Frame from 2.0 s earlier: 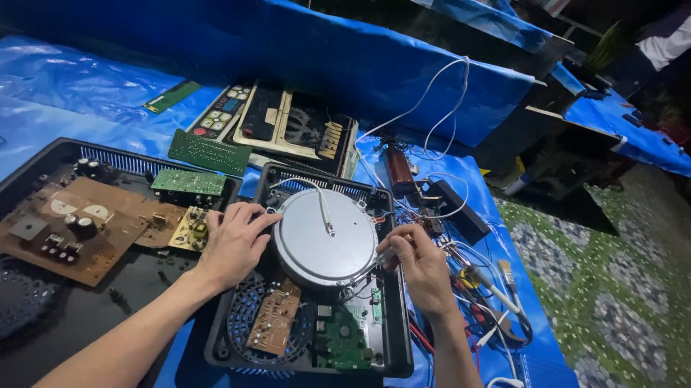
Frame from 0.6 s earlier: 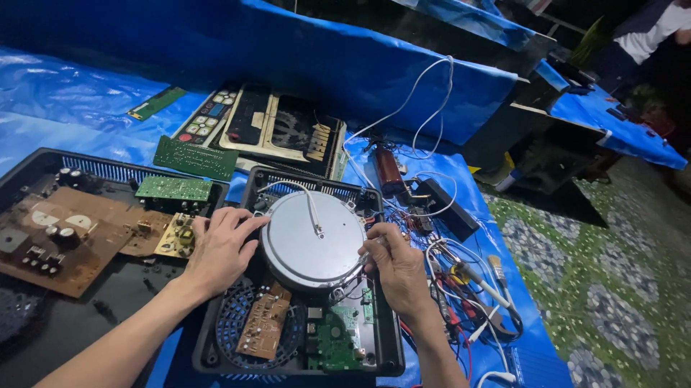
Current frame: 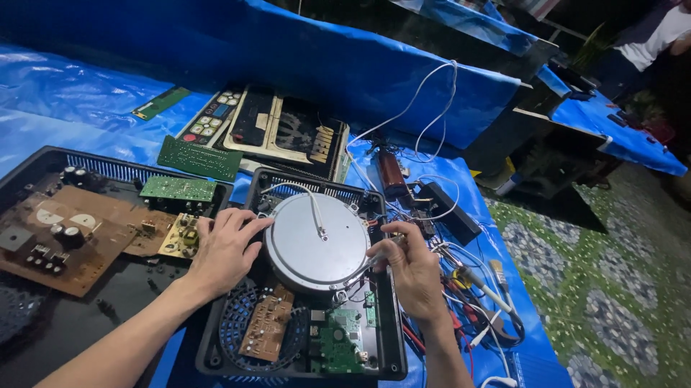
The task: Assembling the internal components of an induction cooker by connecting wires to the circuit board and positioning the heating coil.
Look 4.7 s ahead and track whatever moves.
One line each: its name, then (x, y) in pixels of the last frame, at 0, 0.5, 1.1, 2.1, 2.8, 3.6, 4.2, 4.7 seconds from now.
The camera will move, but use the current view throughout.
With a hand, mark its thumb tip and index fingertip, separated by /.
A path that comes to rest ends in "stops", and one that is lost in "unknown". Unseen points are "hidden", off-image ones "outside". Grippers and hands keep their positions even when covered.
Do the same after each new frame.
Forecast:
thin metal screwdriver: (373, 262) (369, 262) (368, 264) (359, 263) (362, 261) (495, 216) (379, 200) (376, 199)
right hand: (385, 244)/(382, 231) (377, 247)/(372, 236) (375, 250)/(369, 237) (368, 250)/(364, 237) (370, 250)/(357, 239) (535, 213)/(537, 206) (399, 182)/(397, 181) (388, 178)/(386, 176)

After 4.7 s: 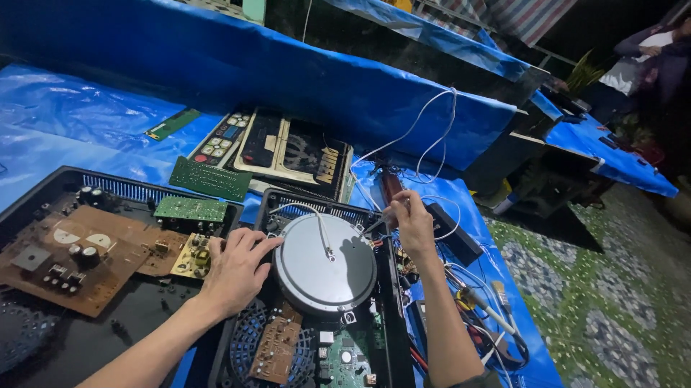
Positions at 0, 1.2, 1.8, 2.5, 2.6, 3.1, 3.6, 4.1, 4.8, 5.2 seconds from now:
thin metal screwdriver: (380, 221) (379, 222) (367, 288) (367, 289) (365, 290) stops
right hand: (392, 201)/(390, 199) (398, 202)/(399, 200) (385, 268)/(376, 266) (383, 268)/(376, 267) (382, 269)/(373, 269) (382, 272)/(373, 270) (374, 282)/(365, 276) (371, 279)/(366, 270) (369, 287)/(359, 276) (368, 281)/(363, 277)

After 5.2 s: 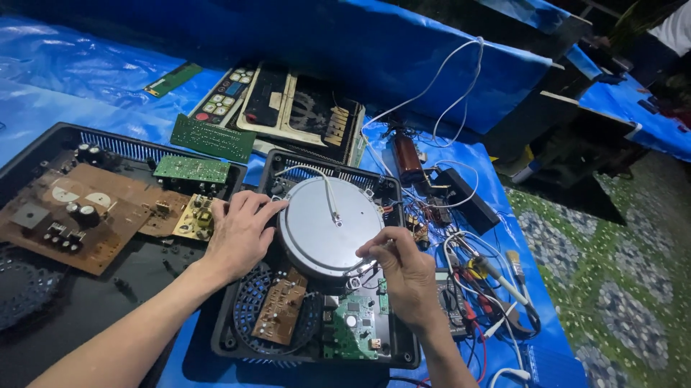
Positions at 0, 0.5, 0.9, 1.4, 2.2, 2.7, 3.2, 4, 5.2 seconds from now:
thin metal screwdriver: (368, 259) (375, 255) (373, 258) (365, 259) (387, 252) (382, 257) (382, 256) (383, 260) (385, 252)
right hand: (375, 248)/(370, 244) (378, 247)/(373, 242) (383, 249)/(370, 244) (372, 249)/(367, 246) (405, 238)/(399, 232) (392, 238)/(391, 234) (397, 235)/(393, 233) (407, 249)/(395, 246) (396, 246)/(390, 229)

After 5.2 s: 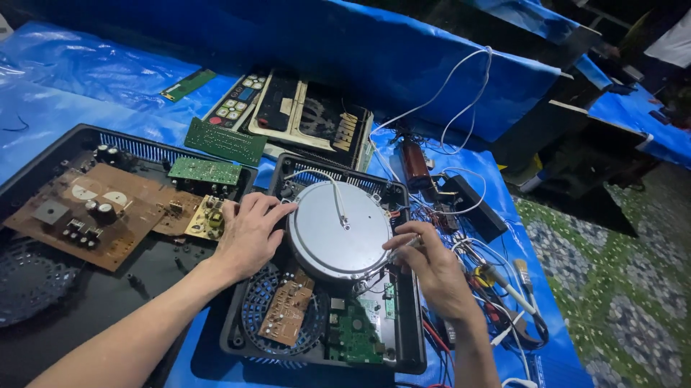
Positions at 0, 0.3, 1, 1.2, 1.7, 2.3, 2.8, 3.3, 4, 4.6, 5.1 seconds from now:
thin metal screwdriver: (393, 255) (393, 256) (392, 256) (393, 253) (390, 255) (387, 256) (409, 246) (318, 202) (300, 189) (292, 189) (290, 189)
right hand: (404, 249)/(398, 233) (407, 239)/(402, 230) (400, 239)/(401, 238) (408, 246)/(393, 227) (400, 238)/(398, 238) (403, 241)/(396, 238) (432, 236)/(427, 224) (342, 182)/(335, 174) (323, 165)/(320, 159) (302, 167)/(299, 163) (300, 163)/(301, 164)

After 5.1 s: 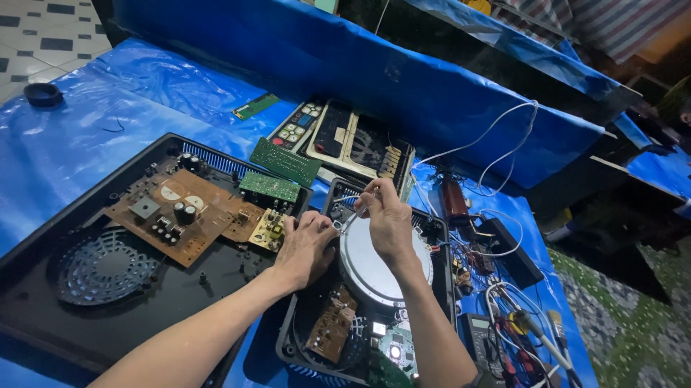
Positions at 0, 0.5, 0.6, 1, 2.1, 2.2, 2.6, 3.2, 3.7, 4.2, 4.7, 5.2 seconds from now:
thin metal screwdriver: (353, 216) (363, 211) (361, 211) (361, 212) (358, 209) (358, 208) (359, 209) (444, 255) (440, 282) hidden hidden hidden
left hand: (333, 251)/(337, 238) (331, 251)/(334, 238) (331, 250)/(334, 238) (331, 250)/(334, 238) (330, 251)/(335, 239) (331, 251)/(335, 239) (331, 250)/(335, 237) (330, 251)/(335, 236) (336, 251)/(341, 238) (348, 259)/(345, 240) stops
right hand: (365, 193)/(365, 194) (385, 187)/(384, 186) (384, 188)/(383, 187) (384, 188)/(382, 185) (371, 182)/(371, 183) (371, 182)/(371, 183) (381, 183)/(380, 182) (484, 231)/(478, 224) (445, 270)/(442, 266) (430, 277)/(436, 270) (439, 277)/(441, 271) (489, 283)/(489, 280)

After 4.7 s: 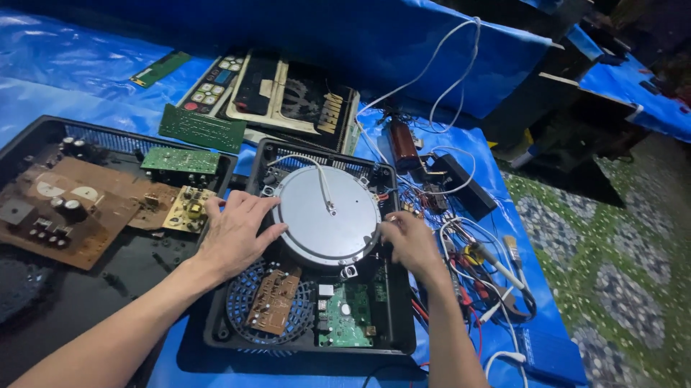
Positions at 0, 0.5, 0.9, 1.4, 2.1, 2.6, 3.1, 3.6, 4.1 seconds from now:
left hand: (282, 225)/(277, 203) (280, 225)/(274, 201) (279, 228)/(274, 203) (279, 226)/(273, 203) (319, 185)/(318, 164) (327, 186)/(325, 172) stops
right hand: (382, 226)/(386, 219) (434, 222)/(436, 219) (410, 257)/(412, 255) (413, 227)/(412, 224) (407, 236)/(414, 232) (409, 230)/(411, 229) (378, 170)/(376, 163) (369, 173)/(367, 167) (365, 173)/(363, 163)

